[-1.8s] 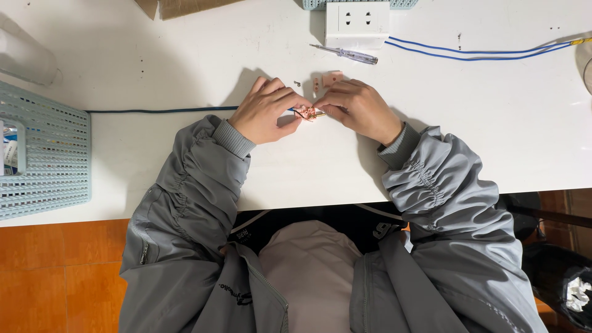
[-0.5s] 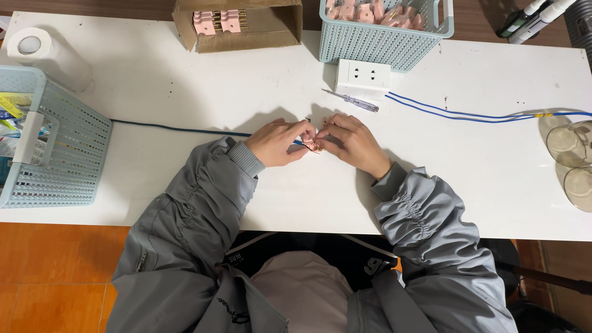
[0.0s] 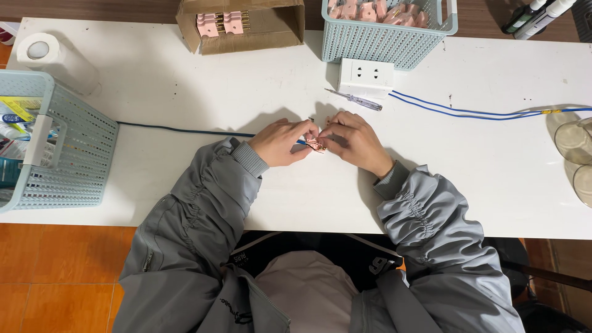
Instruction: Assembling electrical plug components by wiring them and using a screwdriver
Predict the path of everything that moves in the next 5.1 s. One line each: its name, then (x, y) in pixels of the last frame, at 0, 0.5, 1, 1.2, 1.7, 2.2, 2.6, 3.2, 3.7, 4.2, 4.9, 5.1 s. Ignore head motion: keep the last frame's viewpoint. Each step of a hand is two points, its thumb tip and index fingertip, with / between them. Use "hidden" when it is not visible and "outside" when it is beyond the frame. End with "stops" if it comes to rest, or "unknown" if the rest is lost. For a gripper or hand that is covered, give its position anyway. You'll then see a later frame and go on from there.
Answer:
left hand: (309, 150)/(312, 136) (308, 150)/(310, 136) (308, 150)/(309, 138) (308, 150)/(310, 138) (307, 150)/(310, 139) (308, 149)/(309, 139) (308, 151)/(310, 138) (312, 148)/(309, 144) (317, 143)/(311, 142) (318, 140)/(314, 143) (311, 151)/(309, 147) (311, 151)/(309, 148)
right hand: (319, 141)/(322, 137) (320, 141)/(324, 136) (319, 141)/(325, 136) (320, 141)/(323, 136) (319, 141)/(325, 135) (320, 141)/(326, 136) (320, 144)/(327, 132) (326, 152)/(330, 146) (326, 147)/(327, 143) (324, 144)/(324, 139) (325, 149)/(326, 146) (324, 149)/(325, 146)

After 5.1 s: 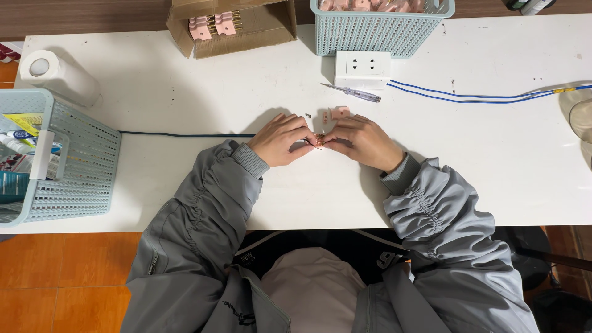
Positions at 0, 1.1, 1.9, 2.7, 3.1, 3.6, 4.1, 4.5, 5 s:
left hand: (311, 147)/(308, 144) (313, 147)/(310, 143) (312, 144)/(310, 141) (313, 143)/(309, 140) (317, 146)/(314, 140) stops

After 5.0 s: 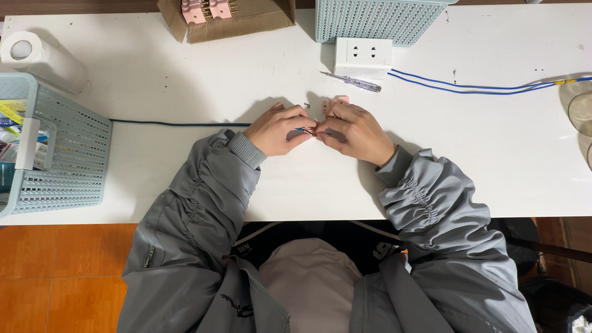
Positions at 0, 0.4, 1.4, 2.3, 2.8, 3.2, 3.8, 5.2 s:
left hand: (309, 136)/(314, 128) (309, 136)/(312, 129) (309, 136)/(312, 129) (309, 137)/(312, 129) (309, 136)/(314, 129) (309, 137)/(312, 129) (310, 137)/(317, 124) (321, 138)/(320, 125)
right hand: (318, 135)/(321, 130) (317, 133)/(321, 129) (317, 135)/(321, 129) (314, 134)/(321, 128) (317, 133)/(323, 127) (319, 133)/(320, 130) (316, 132)/(325, 124) (359, 88)/(364, 83)

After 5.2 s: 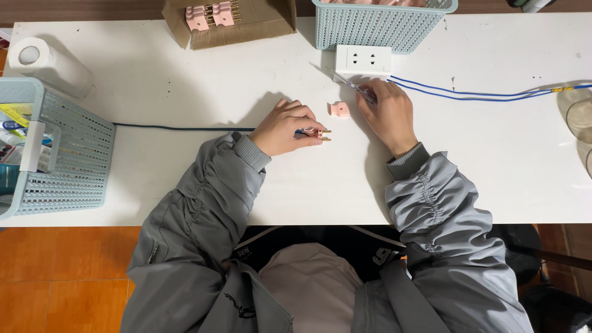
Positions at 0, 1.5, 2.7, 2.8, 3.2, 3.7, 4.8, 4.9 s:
clear-handled tester screwdriver: (352, 86) (346, 107) (328, 117) stops
right hand: (358, 95)/(364, 89) (349, 104)/(355, 84) (324, 124)/(324, 102) (331, 119)/(325, 99) (335, 116)/(327, 99) (328, 121)/(328, 107) (331, 119)/(326, 99) (329, 119)/(327, 100)

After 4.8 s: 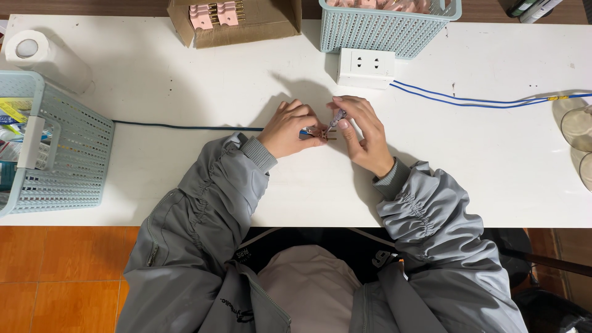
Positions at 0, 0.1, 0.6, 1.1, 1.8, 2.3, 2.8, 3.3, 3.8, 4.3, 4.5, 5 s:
pink plug cover: (343, 111) (343, 111) (343, 111) (343, 111) (343, 111) (340, 112) (321, 134) stops
clear-handled tester screwdriver: (336, 119) (338, 119) (338, 120) (337, 120) (367, 102) (362, 112) (345, 126) (342, 127) (345, 126) stops
left hand: (323, 143)/(317, 133) (324, 143)/(317, 133) (323, 143)/(316, 133) (322, 142)/(317, 133) (312, 119)/(310, 113) (306, 113)/(304, 111) (303, 109)/(301, 109) (305, 113)/(304, 111) (312, 119)/(309, 118) (310, 118)/(305, 117) (308, 118)/(303, 115) (323, 134)/(319, 128)
right hand: (338, 121)/(334, 100) (337, 121)/(335, 102) (339, 121)/(334, 103) (336, 124)/(333, 105) (349, 108)/(351, 78) (337, 121)/(346, 106) (321, 145)/(325, 126) (318, 144)/(323, 126) (321, 146)/(326, 125) stops

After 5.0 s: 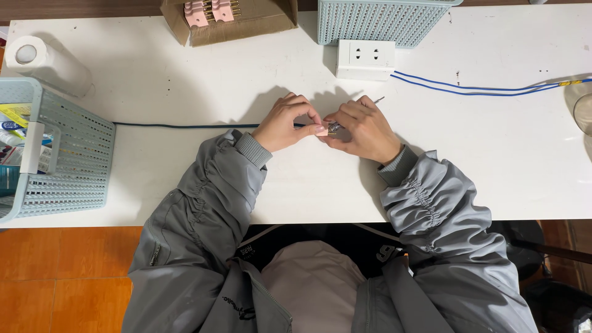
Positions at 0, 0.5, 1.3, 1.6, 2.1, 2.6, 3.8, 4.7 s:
pink two-pin plug body: (322, 130) (320, 124) (319, 101) (303, 75) (302, 75) (305, 81) (313, 91) (302, 74)
pink plug cover: (322, 129) (320, 122) (318, 99) (301, 74) (299, 75) (303, 82) (311, 93) (301, 76)
clear-handled tester screwdriver: (346, 120) (347, 115) (357, 105) (350, 105) (330, 100) (332, 102) (337, 103) (383, 80)
left hand: (323, 128)/(318, 123) (318, 120)/(321, 109) (307, 102)/(316, 90) (297, 83)/(297, 67) (298, 84)/(294, 72) (302, 90)/(299, 82) (307, 95)/(313, 91) (292, 81)/(297, 74)
right hand: (321, 137)/(328, 121) (322, 131)/(327, 115) (325, 113)/(336, 91) (324, 110)/(330, 94) (309, 104)/(311, 98) (314, 106)/(315, 101) (319, 101)/(317, 96) (375, 76)/(370, 70)

